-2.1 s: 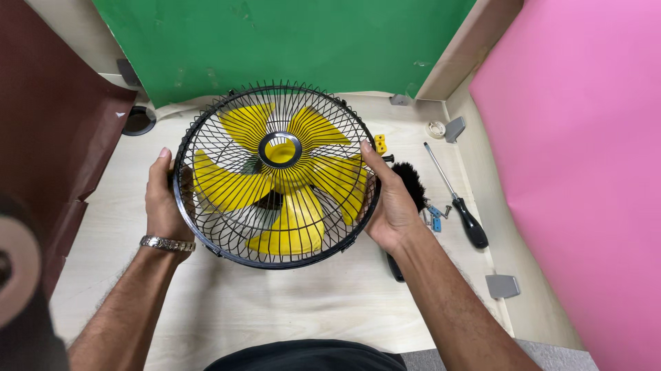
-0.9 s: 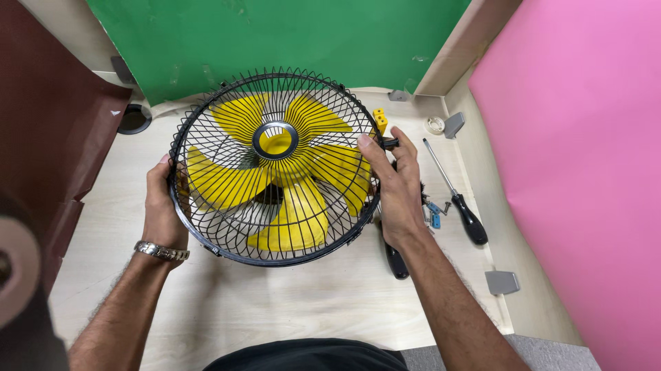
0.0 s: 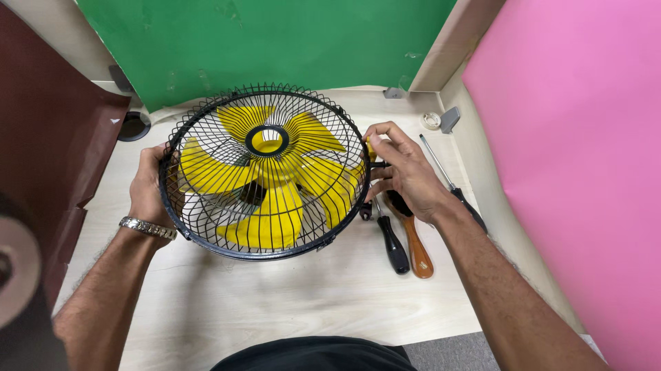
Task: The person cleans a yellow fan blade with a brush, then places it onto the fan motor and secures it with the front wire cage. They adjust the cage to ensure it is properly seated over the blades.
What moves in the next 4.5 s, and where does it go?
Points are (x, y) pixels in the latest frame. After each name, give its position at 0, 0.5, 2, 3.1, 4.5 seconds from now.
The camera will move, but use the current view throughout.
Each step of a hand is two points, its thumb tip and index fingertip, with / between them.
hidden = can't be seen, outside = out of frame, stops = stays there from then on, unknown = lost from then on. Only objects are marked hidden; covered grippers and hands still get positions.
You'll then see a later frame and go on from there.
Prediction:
yellow-bladed fan with black wire cage: (265, 173) (267, 180) (274, 166) (279, 164) (275, 160)
left hand: (157, 150)/(181, 151) (161, 149)/(183, 151) (167, 132)/(182, 149) (156, 146)/(184, 150) (152, 138)/(188, 145)
right hand: (376, 135)/(364, 145) (382, 152)/(368, 155) (396, 137)/(374, 160) (386, 147)/(374, 157) (397, 151)/(374, 149)

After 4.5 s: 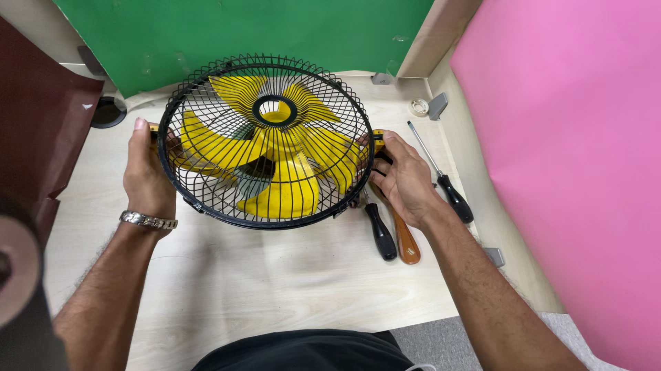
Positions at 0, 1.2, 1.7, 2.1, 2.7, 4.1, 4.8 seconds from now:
yellow-bladed fan with black wire cage: (265, 144) (257, 147) (256, 149) (255, 174) (254, 167) (256, 148) (254, 147)
small blue plastic clamp: hidden (421, 191) (422, 187) (434, 176) (380, 122) (371, 137) (370, 126)
left hand: (135, 120)/(174, 129) (133, 134)/(163, 141) (140, 128)/(167, 136) (146, 130)/(160, 143) (139, 127)/(160, 142) (143, 122)/(167, 137) (142, 123)/(168, 132)
right hand: (389, 135)/(365, 134) (432, 184)/(431, 183) (421, 191)/(427, 191) (435, 178)/(440, 175) (390, 122)/(374, 120) (372, 129)/(369, 124) (399, 121)/(391, 124)

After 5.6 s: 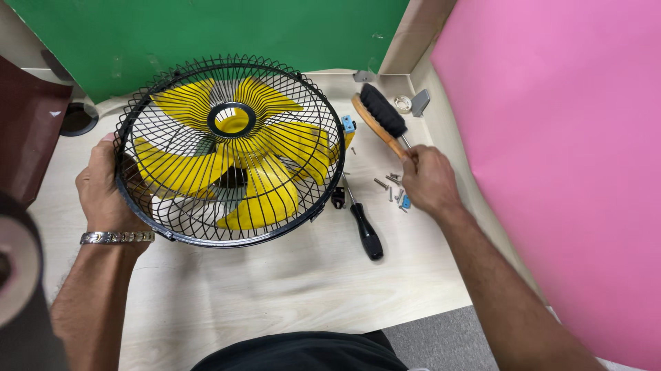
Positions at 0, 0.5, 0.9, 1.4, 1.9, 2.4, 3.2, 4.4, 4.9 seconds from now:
yellow-bladed fan with black wire cage: (229, 153) (227, 156) (218, 162) (211, 157) (212, 164) (219, 161) (218, 169) stops
small blue plastic clamp: (348, 124) (345, 127) (338, 131) (334, 126) (337, 133) (343, 135) (345, 147) (342, 149) (343, 154)
wooden brush with black bristles: (388, 134) (360, 128) (369, 123) stops
small metal screw: hidden hidden hidden hidden hidden hidden (403, 183) (384, 192) (384, 192)
left hand: (104, 137)/(135, 143) (100, 141)/(127, 148) (93, 147)/(121, 142) (88, 154)/(122, 151) (90, 156)/(121, 158) (96, 141)/(124, 144) (92, 141)/(119, 134) (92, 137)/(116, 128) (94, 131)/(115, 129)
right hand: (404, 161)/(409, 158) (379, 148)/(379, 138) (436, 160)/(432, 155) (410, 201)/(416, 195) (404, 206)/(409, 202) (405, 206)/(411, 200) (403, 189)/(405, 186) (400, 163)/(401, 162) (408, 149)/(406, 148)

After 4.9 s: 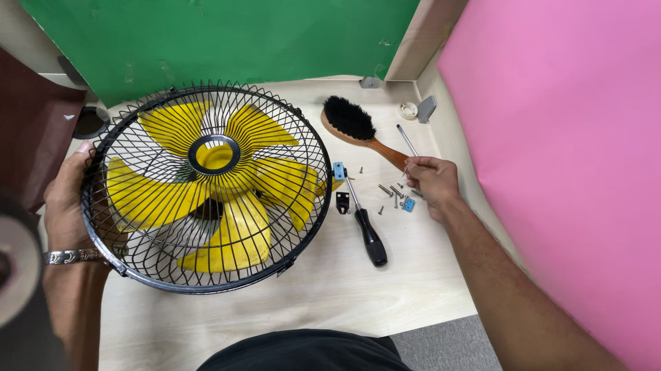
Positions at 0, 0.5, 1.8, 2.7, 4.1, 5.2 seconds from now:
small metal screw: (406, 171) (384, 158) (340, 158) hidden hidden hidden
right hand: (409, 165)/(406, 163) (391, 156)/(382, 148) (341, 150)/(340, 148) (339, 164)/(340, 159) (340, 174)/(332, 155) (336, 154)/(343, 156)

